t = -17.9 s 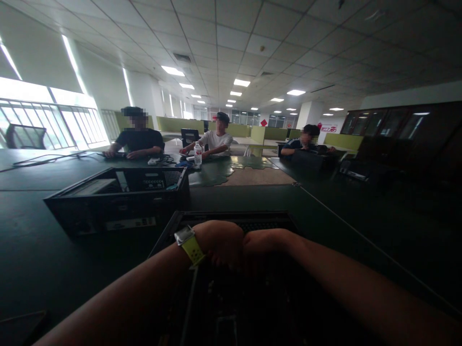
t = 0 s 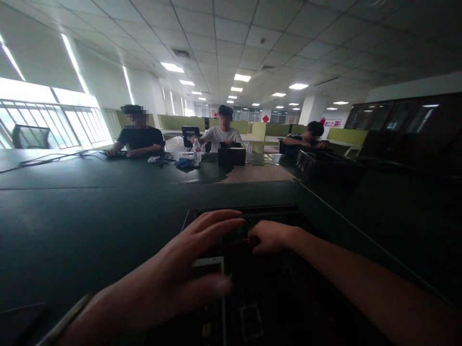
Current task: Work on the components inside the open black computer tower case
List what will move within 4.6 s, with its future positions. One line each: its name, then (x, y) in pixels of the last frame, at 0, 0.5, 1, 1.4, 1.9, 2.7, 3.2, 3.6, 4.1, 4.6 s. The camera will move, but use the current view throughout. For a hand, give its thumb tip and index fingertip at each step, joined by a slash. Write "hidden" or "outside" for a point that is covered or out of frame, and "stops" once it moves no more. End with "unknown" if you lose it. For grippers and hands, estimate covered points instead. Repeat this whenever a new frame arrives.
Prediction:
open black computer tower case: (249, 286) (301, 247) (348, 211) stops

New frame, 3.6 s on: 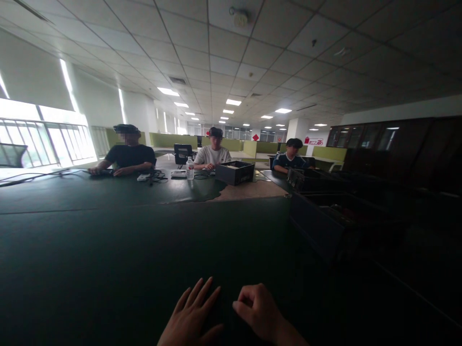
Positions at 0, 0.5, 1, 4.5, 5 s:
left hand: (222, 327)/(221, 288) (221, 327)/(221, 287) (222, 328)/(222, 288) (213, 325)/(204, 339) (215, 328)/(206, 340)

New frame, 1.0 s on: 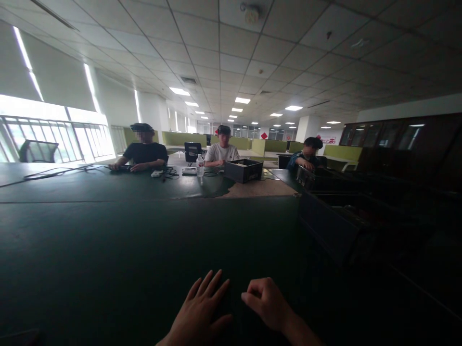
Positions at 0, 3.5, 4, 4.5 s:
left hand: (231, 319)/(231, 281) (222, 315)/(213, 328) (224, 318)/(215, 329) (225, 323)/(215, 332)

